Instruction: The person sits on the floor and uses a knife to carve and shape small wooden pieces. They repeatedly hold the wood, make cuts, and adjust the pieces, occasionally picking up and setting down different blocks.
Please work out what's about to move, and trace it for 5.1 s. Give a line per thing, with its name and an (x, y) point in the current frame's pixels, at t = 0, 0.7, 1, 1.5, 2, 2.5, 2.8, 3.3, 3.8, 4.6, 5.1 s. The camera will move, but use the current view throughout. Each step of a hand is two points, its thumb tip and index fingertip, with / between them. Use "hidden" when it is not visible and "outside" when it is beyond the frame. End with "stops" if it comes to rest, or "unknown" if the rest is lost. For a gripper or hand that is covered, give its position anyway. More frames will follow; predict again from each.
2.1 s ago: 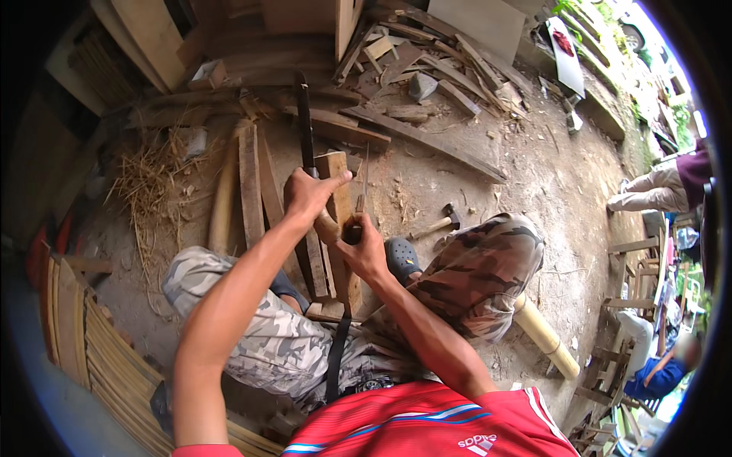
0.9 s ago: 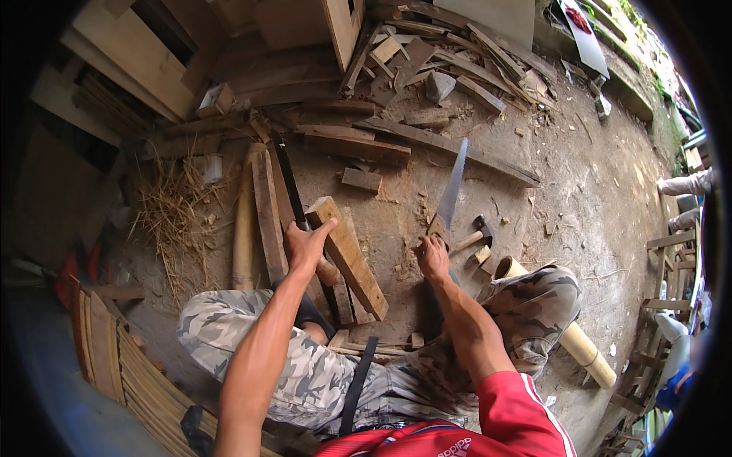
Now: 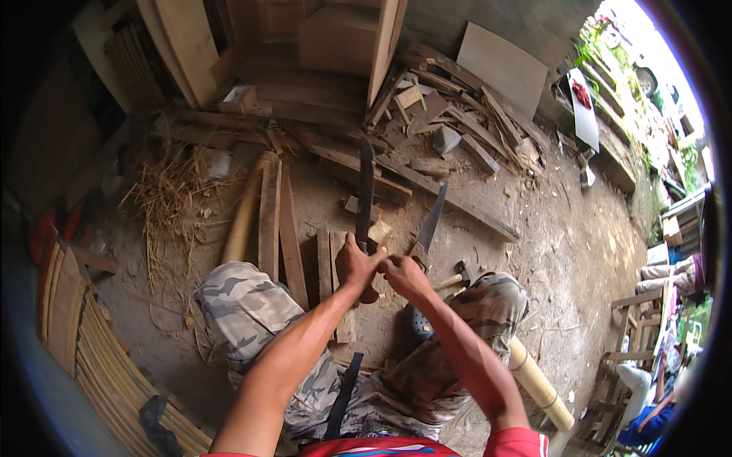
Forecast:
machete with wooden handle: (364, 217) (347, 219) (345, 219) (363, 219) (407, 199) (402, 210) (386, 211) (424, 246) (395, 225) (397, 221) (392, 226)
long squared wooden block: (376, 246) (370, 248) (370, 250) (384, 258) (377, 268) (375, 262) (369, 257) (374, 258) (369, 254) stops
left hand: (385, 249)/(360, 240) (381, 260)/(343, 234) (378, 262)/(363, 242) (388, 255)/(382, 263) (384, 255)/(380, 250) (376, 251)/(363, 232) (365, 242)/(361, 231) (370, 230)/(375, 230) (358, 221)/(364, 224) (372, 237)/(369, 225) (363, 222)/(364, 218)
right hand: (381, 260)/(383, 268) (363, 287)/(366, 265) (363, 284)/(369, 267) (372, 286)/(381, 274) (396, 266)/(399, 255) (391, 278)/(391, 256) (386, 289)/(385, 261) (409, 294)/(419, 282) (387, 278)/(393, 264) (379, 258)/(384, 256) (385, 273)/(395, 251)

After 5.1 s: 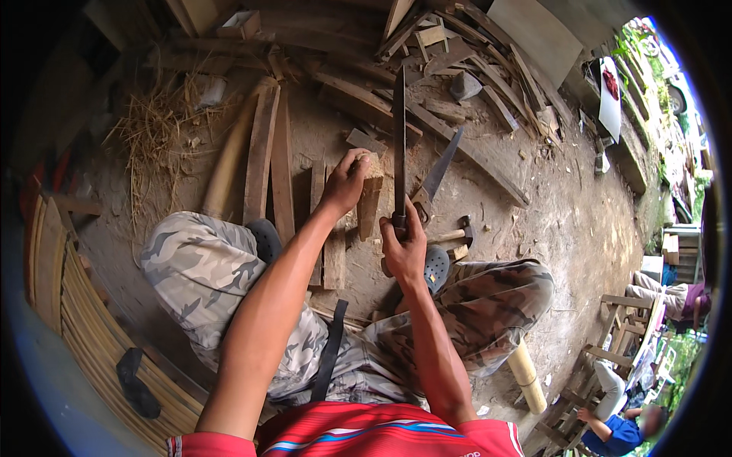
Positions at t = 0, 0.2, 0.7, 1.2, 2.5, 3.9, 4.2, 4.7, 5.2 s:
machete with wooden handle: (400, 166) (398, 165) (396, 166) (399, 169) (400, 188) (412, 194) (418, 194) (399, 202) (398, 203)
long squared wooden block: (369, 194) (373, 197) (379, 194) (381, 201) (388, 214) (387, 218) (385, 212) stops
left hand: (365, 156)/(367, 153) (369, 159)/(374, 159) (383, 164)/(384, 166) (387, 166)/(388, 170) (370, 180)/(399, 199) (375, 188)/(385, 207) (368, 192)/(381, 199) (372, 191)/(375, 208) (372, 191)/(376, 208)
right hand: (386, 219)/(400, 195) (384, 230)/(398, 201) (383, 228)/(407, 193) (385, 229)/(410, 195) (389, 257)/(417, 218) (400, 265)/(421, 227) (403, 269)/(420, 229) (394, 267)/(406, 231) (392, 269)/(406, 230)

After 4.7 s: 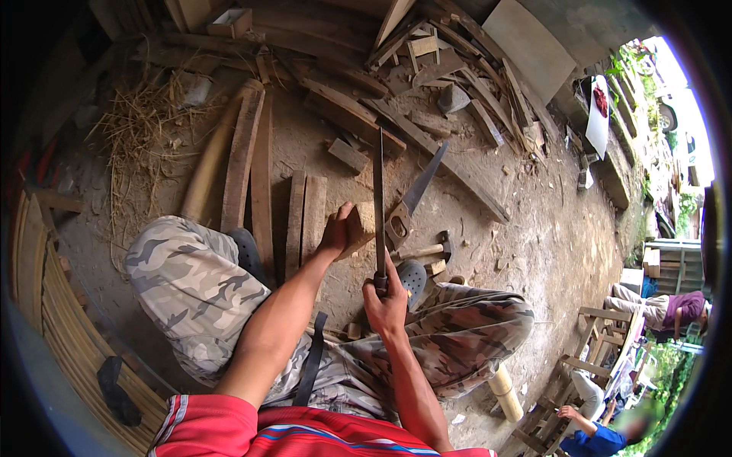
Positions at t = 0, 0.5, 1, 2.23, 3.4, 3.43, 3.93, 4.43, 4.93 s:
machete with wooden handle: (380, 219) (378, 220) (380, 221) (381, 224) (370, 241) (366, 236) (370, 236) (375, 230) (381, 232)
long squared wooden block: (360, 226) (360, 227) (361, 227) (362, 224) (354, 243) (352, 239) (355, 239) (359, 232) (364, 237)
left hand: (353, 205)/(355, 221) (353, 205)/(356, 222) (355, 206)/(358, 220) (347, 203)/(354, 215) (345, 217)/(359, 229) (341, 216)/(356, 226) (341, 215)/(354, 226) (344, 205)/(358, 219) (347, 207)/(363, 216)
right hand: (371, 284)/(385, 248) (370, 285)/(385, 247) (370, 286)/(387, 248) (367, 291)/(374, 269) (361, 299)/(365, 288) (361, 296)/(364, 285) (365, 298)/(368, 288) (365, 293)/(370, 284) (369, 297)/(375, 289)

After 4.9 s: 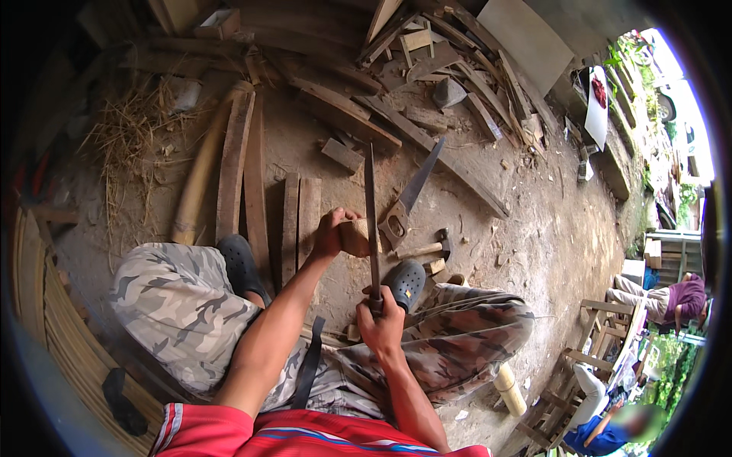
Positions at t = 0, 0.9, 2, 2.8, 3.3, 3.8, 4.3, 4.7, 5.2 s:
machete with wooden handle: (373, 234) (378, 233) (374, 233) (371, 239) (369, 237) (380, 241) (396, 237) stops
left hand: (337, 208)/(355, 216) (316, 201)/(335, 208) (310, 206)/(323, 207) (304, 209)/(319, 212) (303, 210)/(317, 212) (301, 212)/(316, 214) (299, 212)/(315, 214) (298, 214)/(314, 216) (297, 217)/(312, 220)

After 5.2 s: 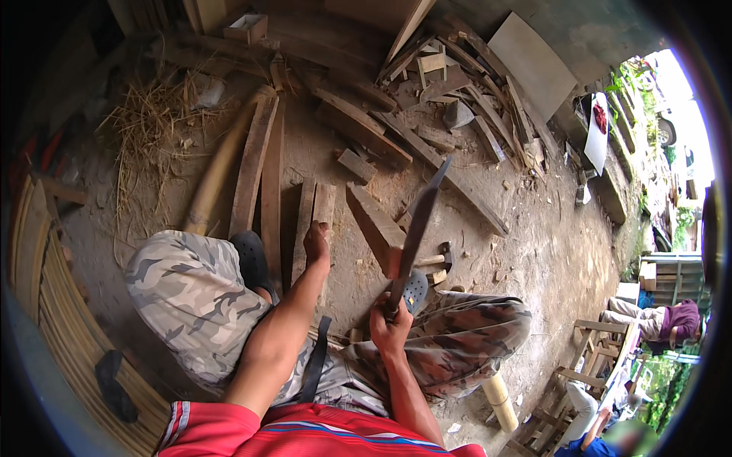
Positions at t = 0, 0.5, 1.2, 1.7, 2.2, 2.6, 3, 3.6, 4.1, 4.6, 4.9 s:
machete with wooden handle: (412, 242) (429, 250) (376, 249) (388, 250) (389, 246) (397, 248) (393, 245) (398, 241) (386, 250) (394, 252) (418, 248)
long squared wooden block: (377, 231) (390, 230) (367, 251) (378, 254) (375, 251) (381, 251) (375, 248) (368, 248) (372, 255) (370, 255) (382, 242)
left hand: (313, 221)/(327, 226) (314, 226)/(326, 231) (371, 254)/(377, 245) (370, 240)/(381, 239) (369, 228)/(375, 235) (370, 228)/(377, 233) (373, 244)/(371, 234) (320, 227)/(321, 239) (324, 227)/(320, 239) (326, 226)/(320, 238) (324, 230)/(322, 244)
right hand: (377, 304)/(380, 300) (386, 302)/(386, 298) (368, 310)/(371, 305) (378, 314)/(381, 311) (379, 315)/(380, 313) (380, 319)/(384, 317) (381, 310)/(384, 307) (386, 310)/(389, 305) (377, 318)/(380, 315) (381, 314)/(384, 310) (386, 312)/(388, 308)

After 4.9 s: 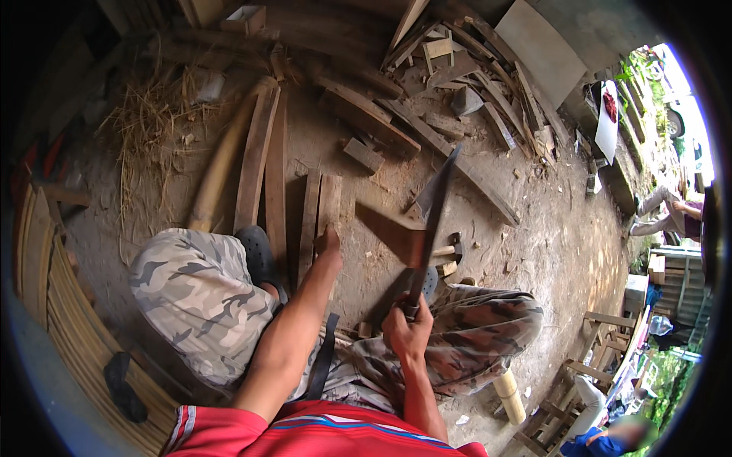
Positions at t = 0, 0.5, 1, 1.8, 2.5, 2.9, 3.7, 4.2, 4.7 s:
machete with wooden handle: (428, 240) (408, 243) (416, 247) (392, 249) (388, 249) (391, 247) (363, 254) (362, 254) (370, 254)
long squared wooden block: (391, 234) (378, 238) (384, 243) (373, 247) (372, 247) (372, 244) (362, 257) (361, 257) (367, 258)
left hand: (332, 221)/(330, 234) (329, 222)/(328, 236) (332, 223)/(327, 238) (329, 223)/(330, 239) (330, 224)/(329, 233) (332, 223)/(331, 234) (354, 216)/(369, 226) (356, 227)/(367, 227) (359, 226)/(369, 229)
right hand: (395, 306)/(397, 302) (388, 308)/(390, 304) (390, 308)/(391, 305) (383, 311)/(384, 307) (382, 309)/(382, 302) (382, 305)/(380, 303) (370, 312)/(370, 307) (368, 314)/(366, 310) (368, 317)/(365, 311)

